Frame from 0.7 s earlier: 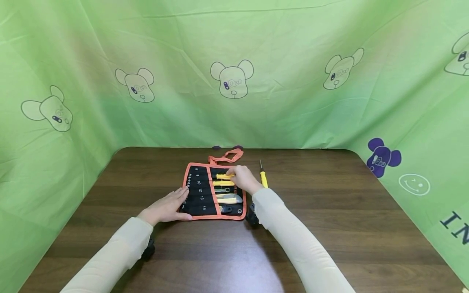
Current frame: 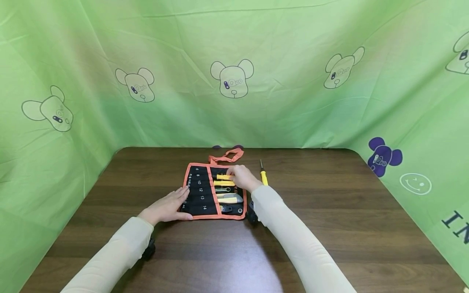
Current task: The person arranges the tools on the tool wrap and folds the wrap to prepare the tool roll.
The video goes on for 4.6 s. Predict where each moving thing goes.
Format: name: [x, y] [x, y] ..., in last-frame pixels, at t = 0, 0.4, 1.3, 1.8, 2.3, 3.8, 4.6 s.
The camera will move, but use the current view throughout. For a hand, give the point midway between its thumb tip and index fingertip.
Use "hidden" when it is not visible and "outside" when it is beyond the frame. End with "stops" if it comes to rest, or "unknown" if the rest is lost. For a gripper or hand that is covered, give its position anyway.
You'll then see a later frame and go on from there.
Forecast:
yellow-handled screwdriver: [264, 175] [264, 175] [264, 175] [264, 175] [264, 175] [262, 174] [256, 168]
right hand: [240, 177] [240, 176] [237, 171] [253, 161] [270, 163] [277, 180] [275, 174]

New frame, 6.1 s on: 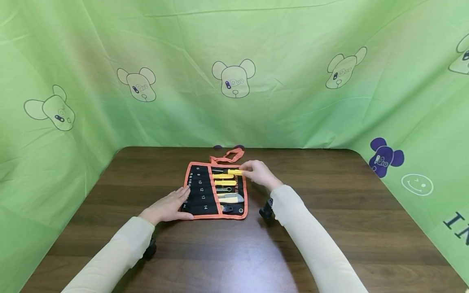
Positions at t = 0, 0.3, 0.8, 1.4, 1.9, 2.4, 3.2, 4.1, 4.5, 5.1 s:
yellow-handled screwdriver: [233, 172] [230, 170] [226, 169] [222, 169] [222, 170] [219, 170] [220, 175] stops
right hand: [253, 171] [251, 169] [248, 170] [242, 171] [240, 172] [237, 172] [239, 168] [244, 205] [245, 204] [245, 201]

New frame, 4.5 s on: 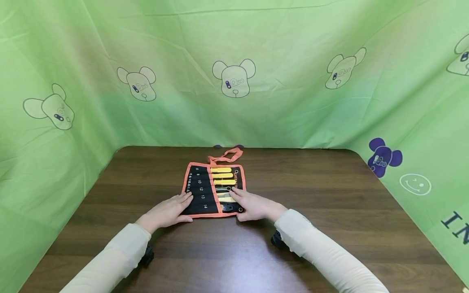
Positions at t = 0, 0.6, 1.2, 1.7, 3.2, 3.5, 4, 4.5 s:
left hand: [206, 208] [201, 206] [199, 198] [200, 187] [207, 196] [205, 192] [202, 179] unknown
right hand: [245, 203] [245, 200] [249, 196] [251, 185] [248, 193] [247, 188] [251, 175] unknown

